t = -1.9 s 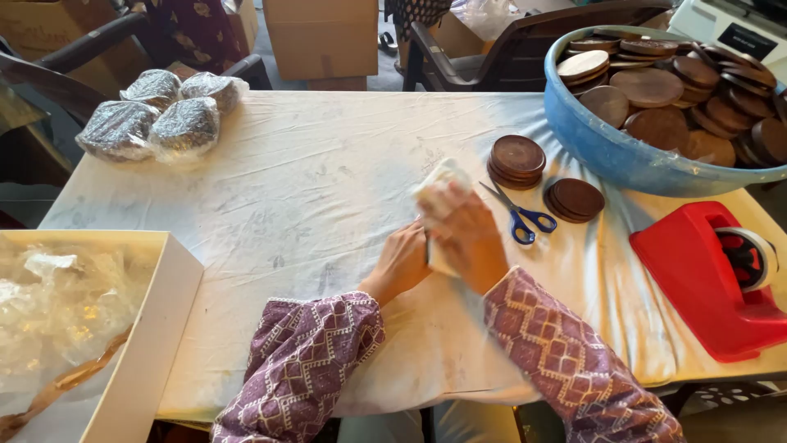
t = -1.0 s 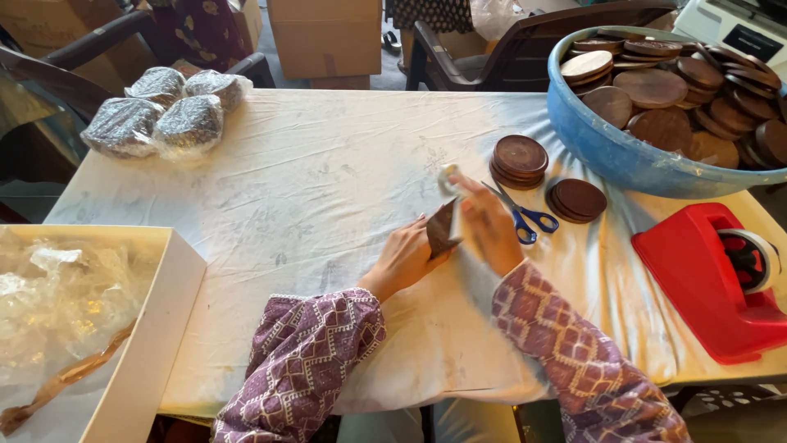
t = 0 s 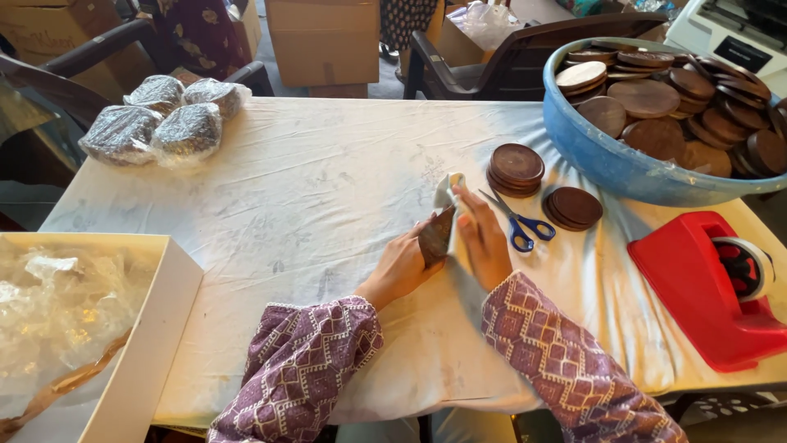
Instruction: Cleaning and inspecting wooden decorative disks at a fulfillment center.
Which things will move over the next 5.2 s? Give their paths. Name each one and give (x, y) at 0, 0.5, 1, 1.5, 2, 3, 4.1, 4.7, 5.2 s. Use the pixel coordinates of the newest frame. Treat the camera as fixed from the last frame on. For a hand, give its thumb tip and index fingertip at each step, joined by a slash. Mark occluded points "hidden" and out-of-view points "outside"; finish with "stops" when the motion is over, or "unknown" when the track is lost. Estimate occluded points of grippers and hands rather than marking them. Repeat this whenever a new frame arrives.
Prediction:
carved wooden coaster holder: (437, 236) (452, 234) (456, 217) (436, 240) (460, 236) (436, 232) (456, 216) (454, 211) (461, 217)
white wiping cloth: (453, 203) (466, 210) (435, 206) (455, 225) (474, 215) (450, 194) (434, 207) (427, 209) (434, 210)
left hand: (442, 259)/(439, 243) (447, 261)/(447, 232) (428, 258)/(435, 248) (434, 265)/(432, 247) (451, 263)/(451, 224) (414, 206)/(447, 202) (386, 199)/(437, 209) (377, 197)/(428, 203) (386, 201)/(432, 211)
right hand: (462, 215)/(458, 189) (489, 209)/(473, 199) (420, 252)/(407, 223) (453, 231)/(458, 196) (475, 204)/(462, 193) (445, 229)/(436, 200) (416, 277)/(415, 221) (409, 279)/(401, 232) (411, 269)/(411, 217)

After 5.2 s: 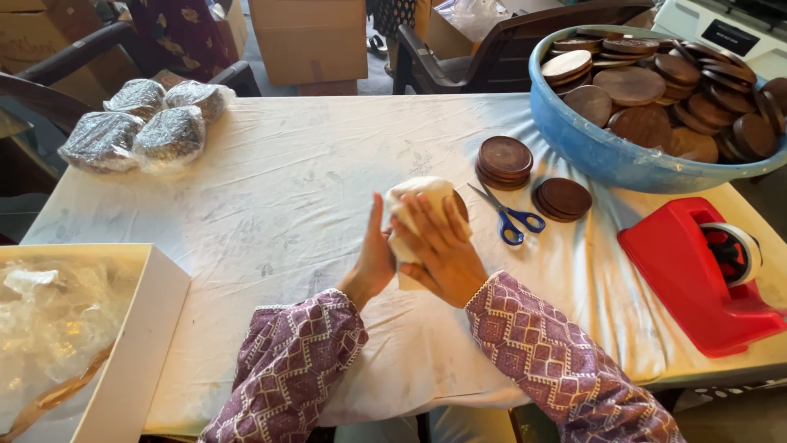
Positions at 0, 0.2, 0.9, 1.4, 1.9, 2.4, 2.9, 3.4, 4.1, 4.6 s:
carved wooden coaster holder: (448, 212) (392, 195) (426, 214) (418, 211) (431, 217) (447, 232) (459, 233) (427, 236) (451, 226) (411, 206)
white wiping cloth: (418, 207) (425, 197) (453, 198) (448, 201) (469, 233) (464, 204) (474, 198) (436, 220) (412, 213) (410, 230)
left hand: (371, 200)/(419, 207) (343, 183)/(409, 190) (396, 203)/(441, 196) (413, 209)/(442, 205) (450, 256)/(454, 213) (456, 281)/(470, 251) (459, 280)/(433, 189) (446, 269)/(425, 198) (424, 260)/(417, 228) (418, 243)/(387, 176)
right hand: (398, 267)/(396, 215) (407, 257)/(409, 202) (450, 217)/(457, 171) (444, 226)/(454, 173) (476, 199)/(440, 196) (475, 195)/(449, 189) (478, 198)/(460, 187) (434, 230)/(434, 186) (411, 270)/(390, 229) (421, 258)/(405, 218)

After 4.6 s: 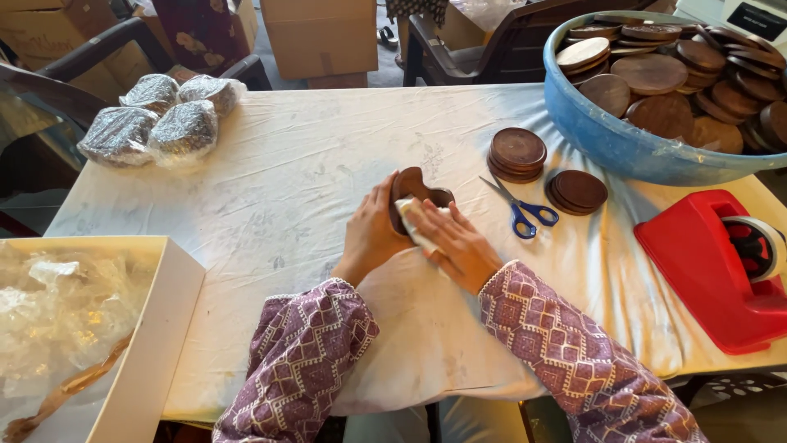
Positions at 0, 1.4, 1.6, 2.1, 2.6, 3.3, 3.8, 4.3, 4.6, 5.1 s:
carved wooden coaster holder: (417, 199) (444, 204) (434, 210) (444, 204) (445, 205) (440, 214) (436, 209) (450, 205) (444, 214) (449, 214)
white wiping cloth: (416, 224) (435, 235) (434, 219) (444, 240) (437, 246) (446, 210) (456, 224) (435, 244) (448, 217) (456, 220)
left hand: (423, 236)/(392, 170) (440, 250)/(430, 178) (444, 251)/(430, 177) (439, 248)/(427, 176) (438, 245)/(438, 181) (444, 251)/(432, 177) (448, 253)/(429, 176) (443, 244)/(438, 178) (448, 253)/(436, 178) (450, 254)/(446, 181)
right hand: (426, 251)/(410, 211) (444, 240)/(432, 214) (451, 231)/(437, 201) (449, 239)/(430, 225) (456, 241)/(428, 234) (464, 221)/(449, 204) (461, 214)/(458, 193) (452, 242)/(430, 237) (464, 227)/(445, 210) (460, 230)/(457, 218)

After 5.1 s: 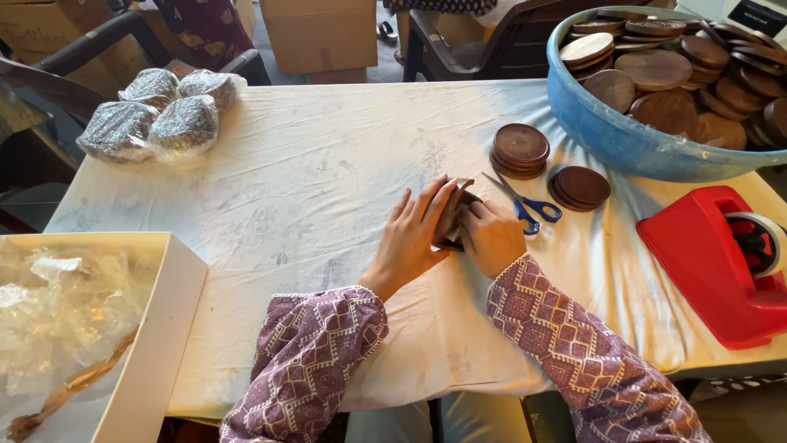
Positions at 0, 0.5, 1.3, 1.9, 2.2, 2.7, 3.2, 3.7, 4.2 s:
carved wooden coaster holder: (454, 213) (449, 205) (402, 189) stops
white wiping cloth: (460, 219) (446, 240) hidden hidden hidden hidden (438, 193) (443, 212) (449, 214)
round wooden disk: (521, 143) (521, 143) (516, 149) (418, 183) (413, 179) (512, 139) stops
small stack of wooden disks: (588, 52) (588, 52) (588, 52) (588, 52) (588, 52) (588, 52) (588, 52) (573, 43) (605, 18)
left hand: (454, 254)/(451, 180) (445, 247)/(426, 175) (384, 182)/(344, 163) (374, 180)/(348, 165) (376, 180)/(353, 166) (382, 181)/(364, 168) (437, 229)/(423, 179) (428, 234)/(435, 195) (435, 237)/(444, 198)
right hand: (464, 229)/(461, 218) (456, 233)/(442, 226) (512, 175)/(523, 148) (434, 211)/(431, 203) (431, 205)/(429, 199) (510, 159)/(516, 161) (442, 183)/(438, 161) (578, 63)/(578, 23) (612, 19)/(632, 4)

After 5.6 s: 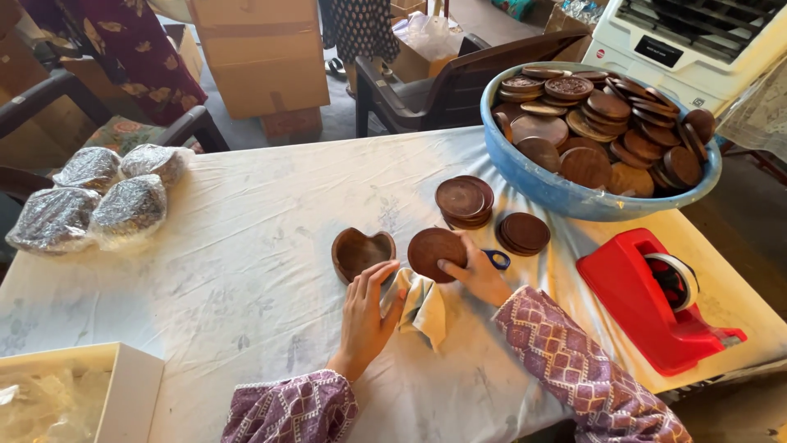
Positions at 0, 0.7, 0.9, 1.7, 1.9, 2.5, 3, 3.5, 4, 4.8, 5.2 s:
blue-handled scissors: (492, 258) (492, 258) (492, 258) (468, 246) (469, 256) (567, 261) stops
small stack of wooden disks: (437, 253) (420, 299) (422, 291) (393, 279) (397, 289) (402, 291) (424, 311) (425, 303) (430, 298) (469, 264) (494, 270)
round wooden disk: hidden hidden hidden (380, 281) (375, 287) (377, 291) (407, 315) (408, 307) (409, 303) (412, 303) (442, 230)
left hand: (402, 291)/(393, 262) (426, 322)/(414, 257) (433, 322)/(425, 263) (412, 303)/(379, 245) (400, 297)/(383, 248) (389, 290)/(394, 254) (421, 309)/(422, 274) (411, 290)/(409, 276) (405, 283)/(424, 280) (412, 291)/(403, 279) (468, 258)/(439, 197)
right hand: (441, 263)/(449, 236) (421, 313)/(414, 253) (422, 298)/(427, 249) (460, 260)/(466, 241) (464, 266)/(470, 249) (485, 245)/(500, 215) (428, 343)/(407, 274) (427, 344)/(408, 270) (427, 330)/(409, 263) (462, 289)/(461, 249) (462, 262)/(472, 228)

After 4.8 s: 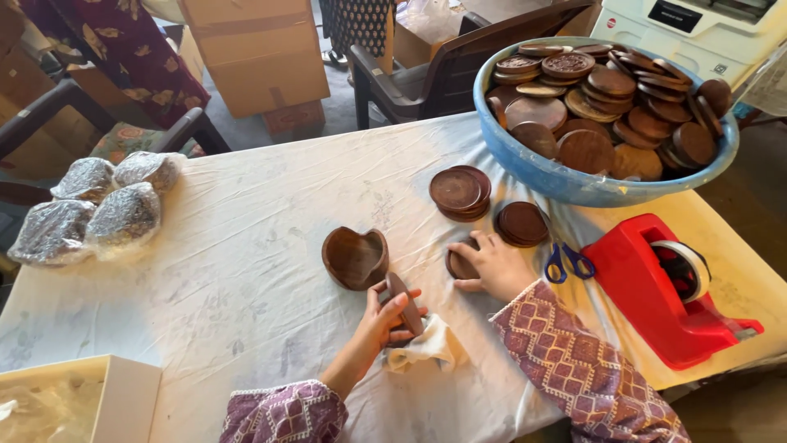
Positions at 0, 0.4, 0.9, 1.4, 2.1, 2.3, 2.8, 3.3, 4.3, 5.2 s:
small stack of wooden disks: (462, 261) (494, 267) stops
round wooden disk: (405, 304) (427, 228) (549, 81) (526, 93) stops
round wooden disk: (585, 150) (585, 150) (585, 150) (603, 152) (491, 222) (474, 226) (482, 229) (490, 231) (497, 263) (490, 267)
round wooden disk: hidden hidden hidden hidden (593, 148) (593, 148) (586, 143) (500, 214) (497, 255) (488, 260)
left hand: (401, 293)/(394, 279) (456, 257)/(424, 195) (572, 98)/(543, 41) (596, 166)/(613, 127) (494, 190)/(497, 173) (560, 154)/(569, 136) (578, 151)/(587, 117) (485, 240)/(493, 212) (484, 292)/(503, 229) (478, 293)/(502, 241)
right hand: (457, 287)/(454, 245) (452, 260)/(462, 224) (448, 262)/(465, 250) (468, 255)/(472, 244) (526, 194)/(483, 189) (486, 222)/(470, 205) (496, 213)/(472, 210) (512, 204)/(491, 201) (537, 203)/(543, 180) (591, 186)/(583, 183)

